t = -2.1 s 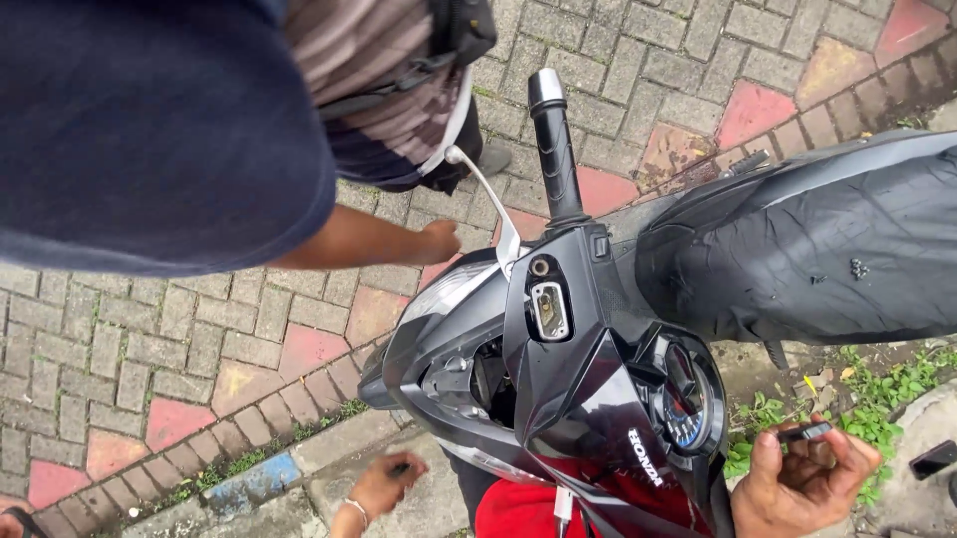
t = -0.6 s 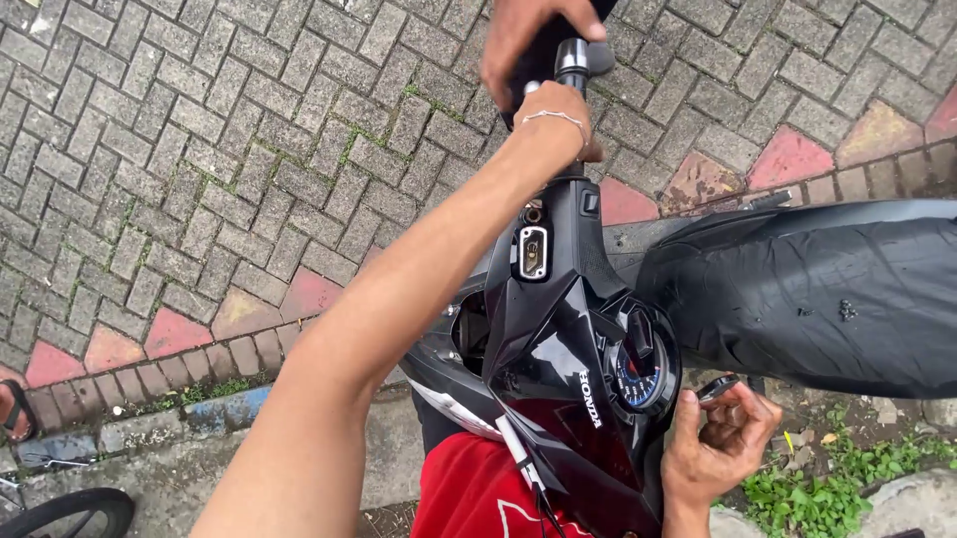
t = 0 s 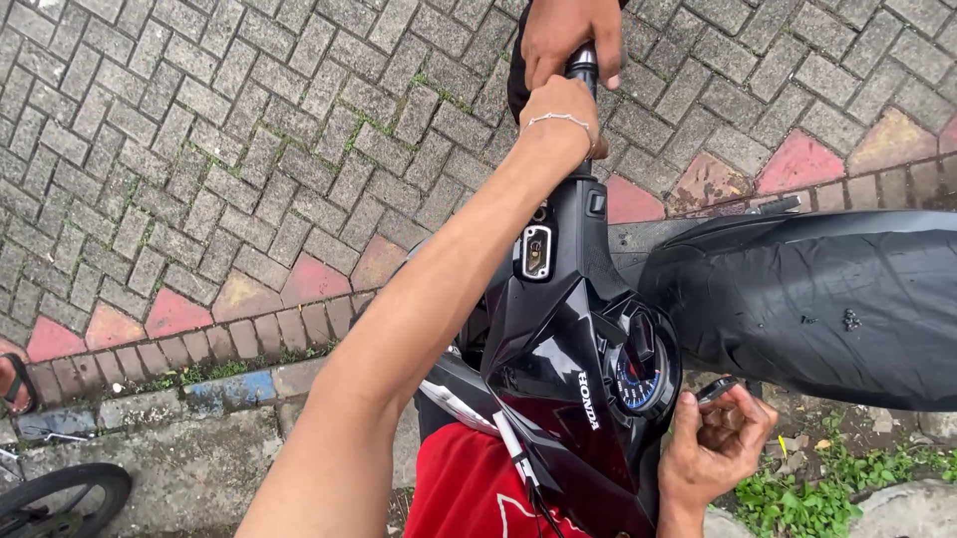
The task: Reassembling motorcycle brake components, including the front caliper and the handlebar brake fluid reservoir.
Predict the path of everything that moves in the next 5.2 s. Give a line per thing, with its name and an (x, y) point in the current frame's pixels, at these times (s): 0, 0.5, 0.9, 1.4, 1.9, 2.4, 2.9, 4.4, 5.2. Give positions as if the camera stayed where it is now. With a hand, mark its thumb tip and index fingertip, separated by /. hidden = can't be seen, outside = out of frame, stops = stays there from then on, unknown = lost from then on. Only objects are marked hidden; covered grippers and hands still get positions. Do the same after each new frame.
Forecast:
left hand: (609, 156)/(574, 106) (612, 159)/(572, 108) (626, 160)/(568, 110) (598, 130)/(579, 106) (601, 105)/(576, 108) (616, 149)/(571, 102) stops

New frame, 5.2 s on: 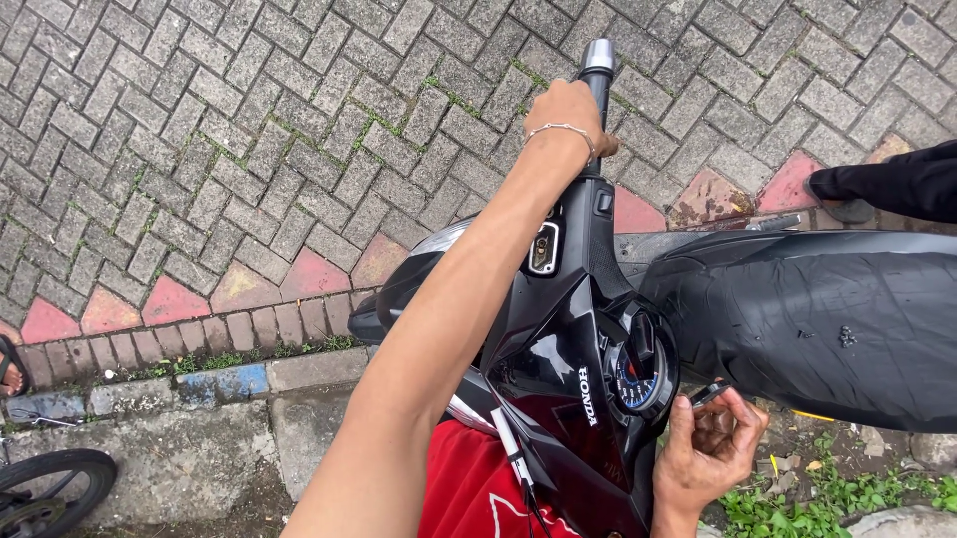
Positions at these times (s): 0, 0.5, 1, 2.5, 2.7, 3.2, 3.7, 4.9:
black reservoir cap: (707, 393) (706, 391) (702, 391) (703, 393) (710, 397) (552, 516) outside outside
black rubber diaphragm: hidden hidden hidden hidden (393, 194) (352, 496) outside outside
silver front brake lever: hidden (548, 121) hidden (540, 134) (522, 154) hidden hidden hidden
left hand: (622, 146)/(579, 112) (627, 149)/(578, 112) (619, 144)/(575, 109) (618, 143)/(559, 118) (453, 197)/(401, 215) outside outside outside
right hand: (685, 399)/(722, 393) (683, 397)/(719, 393) (682, 396)/(718, 391) (679, 392)/(714, 388) (684, 397)/(720, 395) (701, 398)/(711, 428) outside outside

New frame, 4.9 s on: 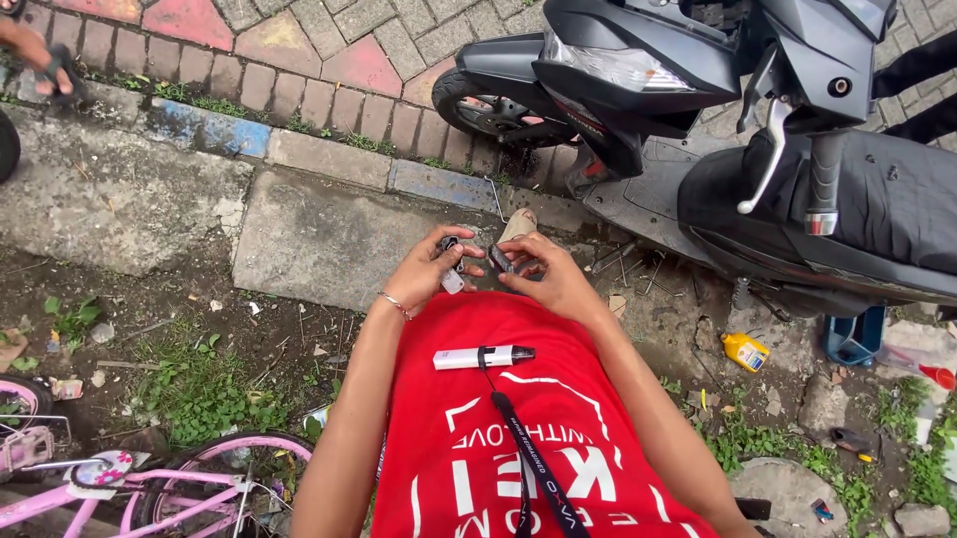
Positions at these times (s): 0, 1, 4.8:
black rubber diaphragm: (449, 245) (464, 261) outside
left hand: (463, 249)/(473, 235) (488, 262)/(486, 254) outside
right hand: (504, 280)/(500, 246) (502, 279)/(503, 242) outside

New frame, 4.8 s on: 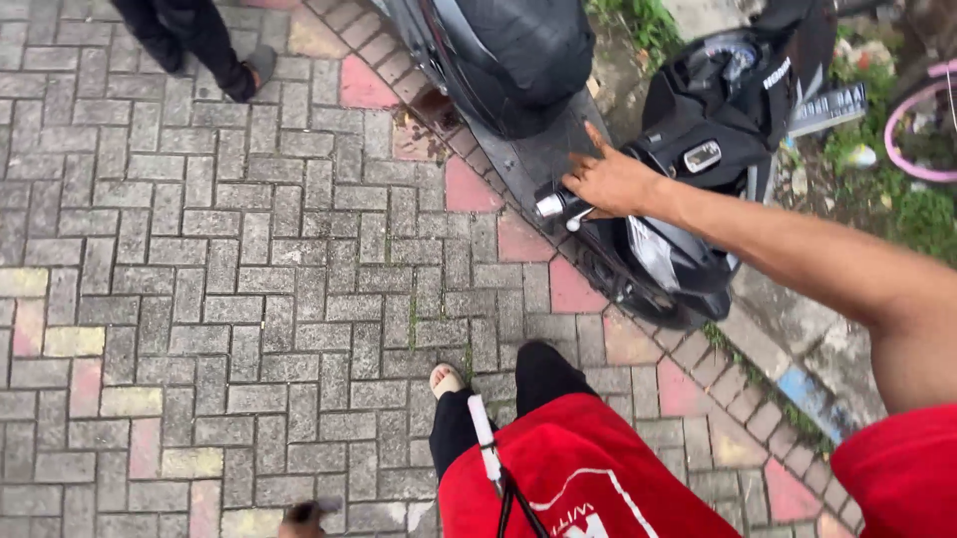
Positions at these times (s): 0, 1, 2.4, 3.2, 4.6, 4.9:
black reservoir cap: hidden hidden hidden (716, 225) (757, 209) (750, 205)
black rubber diaphragm: (307, 511) (345, 375) (532, 97) (713, 181) (732, 206) (730, 198)
translucent white diaphragm plate: hidden hidden (556, 121) hidden (678, 185) (670, 191)
silver front brake lever: (595, 212) (613, 222) (634, 209) stops
left hand: (323, 502)/(321, 502) (361, 374)/(361, 371) (542, 118)/(556, 107) (726, 198)/(740, 176) (694, 142)/(708, 152) (679, 162)/(687, 150)
right hand: (591, 216)/(566, 179) (585, 222)/(556, 180) (621, 216)/(644, 197) (722, 241)/(726, 226) (735, 210)/(755, 199) (722, 206)/(716, 185)

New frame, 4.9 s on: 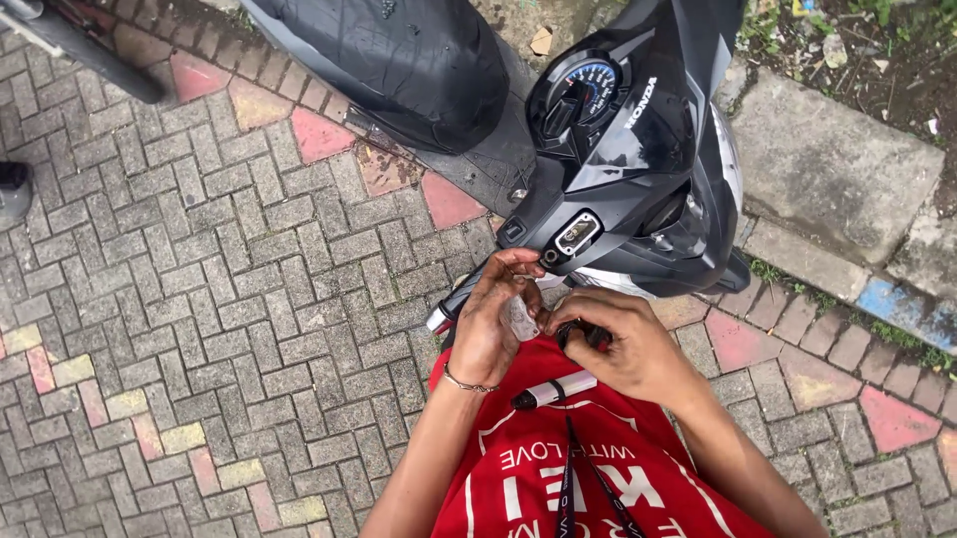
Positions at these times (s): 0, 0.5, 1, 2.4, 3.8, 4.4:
black reservoir cap: (595, 336) hidden hidden (599, 343) (637, 310) (671, 289)
black rubber diaphragm: (571, 333) hidden hidden (588, 337) (624, 307) hidden
translucent white diaphragm plate: (520, 318) (512, 330) (513, 354) (508, 322) (580, 313) (582, 307)
left hand: (522, 282)/(534, 256) (482, 284)/(510, 282) (461, 299)/(522, 279) (428, 278)/(500, 234) (581, 339)/(575, 335) (573, 330)/(567, 322)
right hand: (568, 339)/(548, 327) (563, 390)/(553, 373) (567, 384)/(526, 344) (582, 322)/(570, 337) (592, 310)/(596, 318) (631, 259)/(613, 276)

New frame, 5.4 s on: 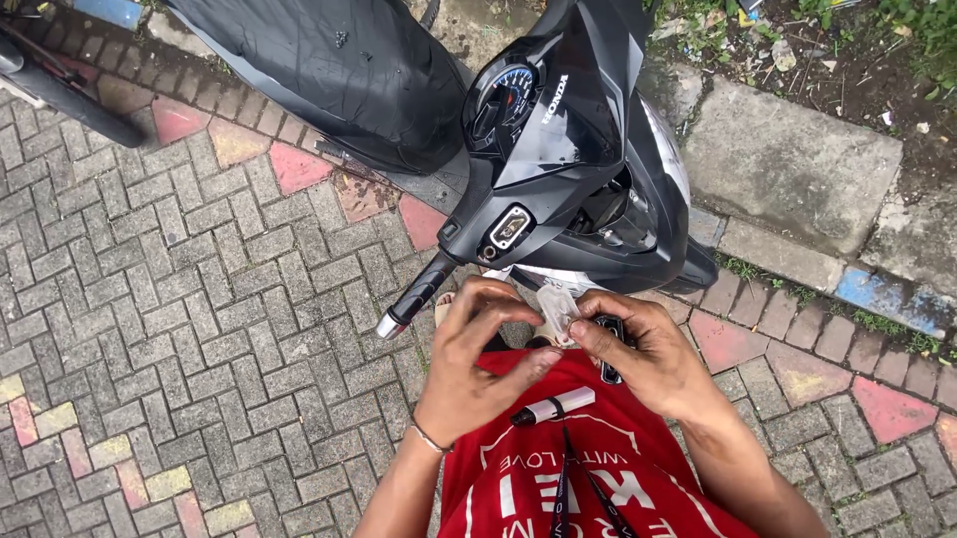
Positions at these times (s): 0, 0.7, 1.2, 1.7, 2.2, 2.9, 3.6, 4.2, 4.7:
black reservoir cap: (610, 344) (642, 336) (645, 341) (661, 355) (687, 337) (597, 340) (572, 325) (554, 290) (552, 305)
black rubber diaphragm: (606, 327) (637, 325) (634, 333) (649, 347) (678, 328) (590, 329) (562, 318) (532, 288) (513, 301)
translucent white diaphragm plate: (558, 311) (595, 308) (590, 317) (602, 331) (631, 311) (548, 325) (514, 330) (451, 304) (435, 329)
left hand: (550, 356)/(539, 328) (538, 316)/(537, 301) (586, 316)/(591, 296) (525, 279)/(528, 282) (505, 359)/(504, 360) (554, 367)/(527, 300) (531, 359)/(508, 307) (456, 333)/(450, 278) (436, 366)/(441, 296)
right hand: (573, 324)/(575, 344) (611, 324)/(606, 340) (605, 339)/(606, 340) (623, 348)/(622, 354) (649, 333)/(644, 339) (565, 338)/(568, 347) (556, 302)/(542, 320) (532, 291)/(525, 261) (516, 301)/(541, 294)

